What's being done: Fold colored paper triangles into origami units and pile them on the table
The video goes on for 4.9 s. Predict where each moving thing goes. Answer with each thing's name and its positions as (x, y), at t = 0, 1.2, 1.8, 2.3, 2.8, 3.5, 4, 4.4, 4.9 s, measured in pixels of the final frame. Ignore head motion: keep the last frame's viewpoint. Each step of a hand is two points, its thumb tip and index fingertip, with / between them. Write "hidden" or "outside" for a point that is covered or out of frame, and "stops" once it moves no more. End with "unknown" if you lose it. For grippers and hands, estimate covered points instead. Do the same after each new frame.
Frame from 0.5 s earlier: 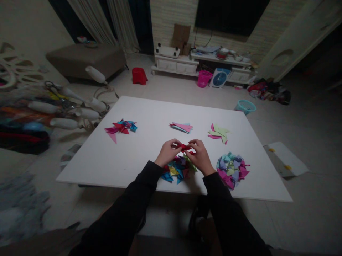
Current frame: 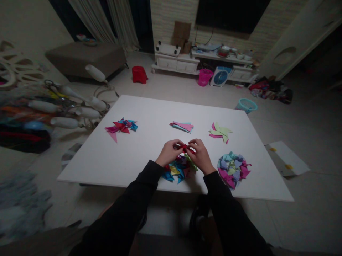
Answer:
dark red origami piece: (184, 148) (184, 148) (184, 144) (185, 144) (186, 144) (183, 146) (178, 151) stops
left hand: (185, 149)/(185, 147) (185, 150)/(186, 147) (189, 149)/(182, 145) (189, 149)/(181, 146) (189, 148)/(183, 148) (174, 143)/(173, 142) (165, 139)/(165, 139) (159, 138)/(159, 138) (140, 139)/(139, 138)
right hand: (187, 149)/(186, 150) (187, 149)/(186, 151) (188, 145)/(188, 148) (189, 145)/(189, 147) (189, 144)/(189, 147) (184, 146)/(185, 148) (178, 150)/(179, 152) (181, 151)/(181, 150) (181, 152)/(180, 153)

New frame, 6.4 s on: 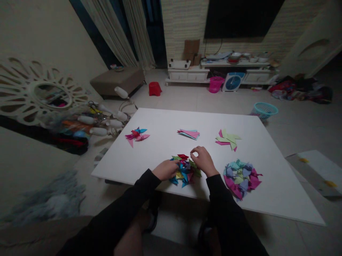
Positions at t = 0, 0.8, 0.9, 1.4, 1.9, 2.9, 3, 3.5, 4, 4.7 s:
light pink origami crane: (143, 137) (143, 137) (143, 136) (179, 154) stops
right hand: (192, 153)/(191, 155) (191, 154)/(190, 155) (191, 154)/(190, 156) (188, 153)/(187, 154) (184, 150)/(184, 151) (187, 150)/(186, 153) (186, 151)/(186, 154) stops

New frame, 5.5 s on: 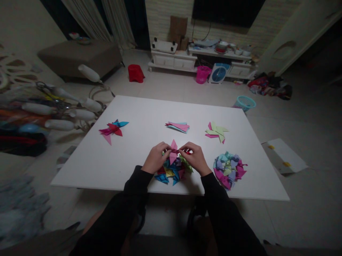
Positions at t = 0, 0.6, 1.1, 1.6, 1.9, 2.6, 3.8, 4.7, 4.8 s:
light pink origami crane: (174, 151) (207, 143) (216, 152) stops
red origami crane: (115, 129) (115, 129) (115, 129) (115, 129) (115, 129) hidden (173, 150) (173, 154) (174, 153)
left hand: (171, 151)/(172, 152) (168, 149)/(171, 148) (166, 150)/(170, 149) (166, 150)/(170, 149) (158, 150)/(162, 148) unknown
right hand: (180, 150)/(180, 153) (211, 144)/(210, 143) (222, 151)/(219, 150) (220, 150)/(220, 151) (209, 150)/(208, 152) (194, 144)/(193, 146) (178, 147)/(176, 149) (179, 150)/(178, 152) (180, 149)/(180, 152)

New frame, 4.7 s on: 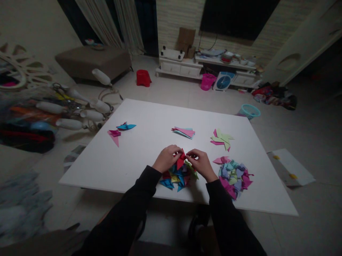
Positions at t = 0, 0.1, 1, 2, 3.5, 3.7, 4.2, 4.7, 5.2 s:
red origami crane: (181, 159) (181, 158) (184, 157) (185, 157) (187, 156) (186, 155) stops

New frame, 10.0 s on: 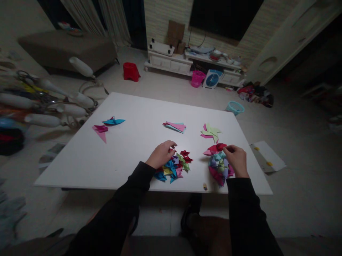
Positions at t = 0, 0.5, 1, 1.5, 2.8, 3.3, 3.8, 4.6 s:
red origami crane: (219, 149) (221, 153) (224, 159) stops
shiny magenta origami piece: (101, 129) (101, 129) (101, 129) (100, 128) (172, 142) (167, 141) (173, 147) (177, 155)
left hand: (175, 150)/(177, 148) (171, 150)/(174, 148) (119, 142)/(115, 138) (117, 135)/(112, 131) (173, 155)/(176, 153) (169, 153)/(172, 151) (176, 156)/(173, 158) (170, 157)/(174, 157)
right hand: (223, 147)/(223, 150) (214, 147)/(214, 148) (187, 147)/(187, 148) (186, 145)/(186, 147) unknown

